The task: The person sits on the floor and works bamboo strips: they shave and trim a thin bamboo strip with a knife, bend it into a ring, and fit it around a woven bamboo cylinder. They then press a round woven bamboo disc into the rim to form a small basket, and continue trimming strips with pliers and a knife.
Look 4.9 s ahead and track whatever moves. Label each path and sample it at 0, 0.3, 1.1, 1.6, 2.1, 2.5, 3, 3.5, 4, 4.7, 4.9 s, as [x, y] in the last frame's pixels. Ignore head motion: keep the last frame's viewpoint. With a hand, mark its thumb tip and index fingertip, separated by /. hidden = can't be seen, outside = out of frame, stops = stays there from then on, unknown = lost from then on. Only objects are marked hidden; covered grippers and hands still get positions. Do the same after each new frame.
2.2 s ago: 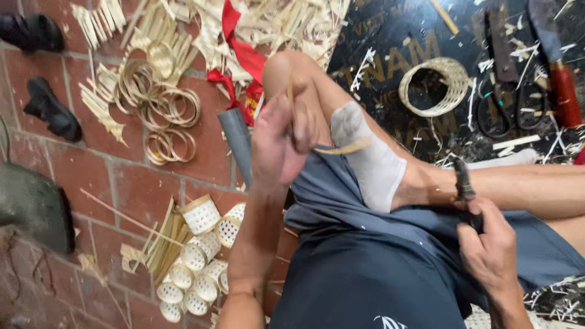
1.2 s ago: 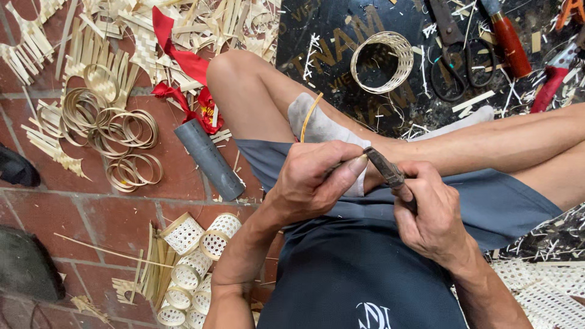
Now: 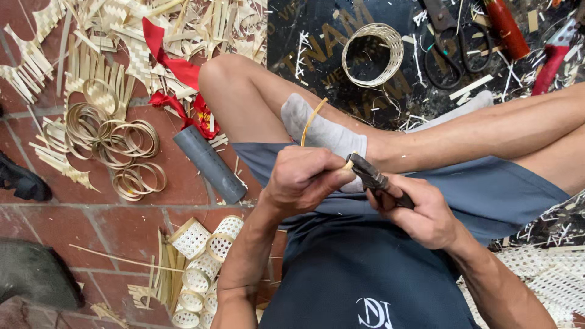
thin yellow bamboo strip: [304, 137] [305, 138] [297, 132] [293, 136] [300, 122] [306, 114] [284, 97] [301, 104] [304, 109] [346, 110] [428, 106]
dark metal pliers: [378, 182] [373, 183] [475, 71] outside [555, 9] stops
large black scissors: [448, 29] [448, 29] [448, 29] [448, 29] [448, 29] [445, 23] [415, 93] [360, 155] [380, 139] [455, 29] [455, 29]
left hand: [351, 173]/[342, 169] [348, 175]/[337, 169] [300, 154]/[307, 147] [287, 156]/[292, 152] [310, 146]/[313, 141] [305, 135]/[309, 130] [303, 134]/[302, 132] [329, 153]/[324, 148] [318, 151]/[318, 145] [234, 116]/[254, 110] [311, 78]/[333, 80]
right hand: [390, 210]/[388, 203] [383, 220]/[366, 203] [538, 42]/[537, 25] [532, 25]/outside [461, 54]/[475, 21] [445, 48]/outside [410, 102]/[416, 71] [381, 173]/[359, 119] [395, 138]/[380, 116] [439, 91]/[420, 80] [540, 105]/[514, 104]

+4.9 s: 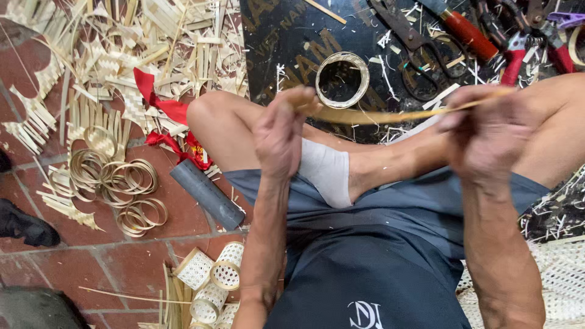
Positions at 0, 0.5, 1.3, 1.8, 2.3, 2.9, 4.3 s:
thin yellow bamboo strip: [393, 117] [493, 111] [382, 99] [354, 58] [352, 58] stops
woven bamboo cylinder: [342, 80] [345, 68] [354, 79] [352, 83] [347, 82] stops
left hand: [282, 105]/[303, 104] [345, 101]/[342, 99] [321, 135]/[327, 126] [354, 123]/[353, 115] [354, 100]/[353, 101] [346, 117]/[351, 102] [342, 115]/[344, 108]
right hand: [495, 105]/[474, 106] outside/[576, 152] [465, 66]/[448, 63] [386, 113]/[377, 103] [383, 112]/[375, 103] [377, 110]/[370, 103] [368, 113]/[366, 105]

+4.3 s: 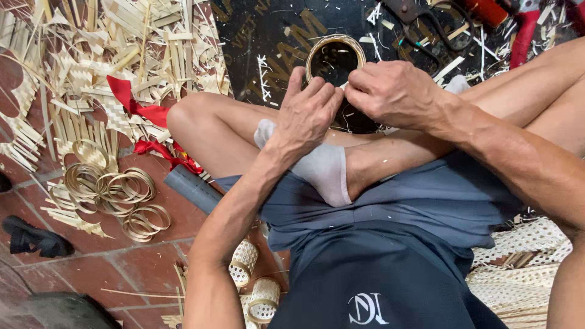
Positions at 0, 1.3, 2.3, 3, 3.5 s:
thin yellow bamboo strip: [335, 37] [310, 78] [274, 118] [284, 121] [276, 116]
woven bamboo cylinder: [335, 64] [316, 108] [297, 145] [298, 149] [292, 146]
left hand: [333, 105]/[335, 96] [311, 166]/[316, 141] [298, 190]/[297, 175] [295, 187]/[291, 182] [299, 185]/[296, 176]
right hand: [361, 100]/[359, 91] [352, 136]/[341, 133] [339, 186]/[315, 162] [346, 180]/[324, 167] [330, 183]/[302, 162]

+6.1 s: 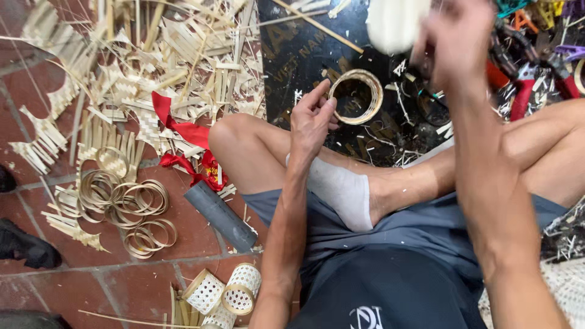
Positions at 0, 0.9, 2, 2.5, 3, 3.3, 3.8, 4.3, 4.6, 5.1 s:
round woven bamboo disc: hidden [366, 105] [359, 101] [361, 92] [362, 99] [359, 98] [369, 100] [364, 105] [363, 103] [359, 107]
left hand: [333, 100]/[329, 82] [335, 99]/[335, 83] [333, 104]/[327, 81] [327, 82]/[322, 63] [351, 114]/[330, 70] [347, 109]/[331, 73] [333, 91]/[335, 80] [327, 95]/[330, 82] [333, 94]/[331, 80] [341, 102]/[333, 82]

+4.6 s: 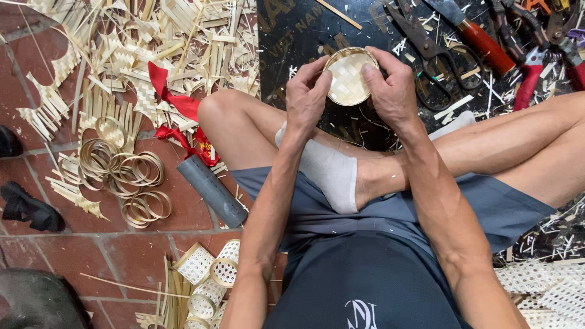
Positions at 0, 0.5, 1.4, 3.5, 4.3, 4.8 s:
woven bamboo cylinder: [350, 78] [350, 80] [347, 87] [358, 89] [361, 94] [363, 92]
round woven bamboo disc: [350, 79] [347, 84] [340, 95] [371, 11] stops
left hand: [327, 72]/[327, 58] [337, 81]/[330, 60] [338, 83]/[335, 50] [339, 79]/[336, 68] [343, 105]/[339, 81] [343, 95]/[338, 79]
right hand: [364, 68]/[365, 51] [351, 78]/[370, 46] [363, 73]/[365, 58] unknown

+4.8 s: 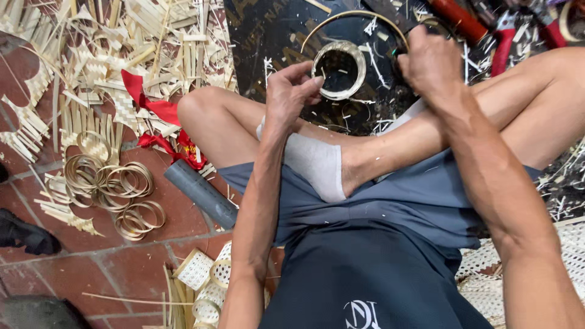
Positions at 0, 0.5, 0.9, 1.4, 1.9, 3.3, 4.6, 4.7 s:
thin yellow bamboo strip: [358, 13] [346, 20] [324, 121] [360, 108] [346, 58] [343, 45] [335, 49] [333, 48]
left hand: [321, 78]/[315, 62] [268, 49]/[288, 48] [277, 63]/[282, 50] [276, 104]/[284, 93] [336, 124]/[339, 114] [338, 101]/[344, 92] [331, 108]/[331, 104] [330, 107]/[329, 103]
right hand: [399, 47]/[416, 34] [394, 54]/[394, 59] [396, 117]/[395, 115] [456, 45]/[435, 53] [386, 113]/[374, 106] [367, 105]/[368, 98] [360, 103]/[359, 93] [357, 103]/[357, 93]

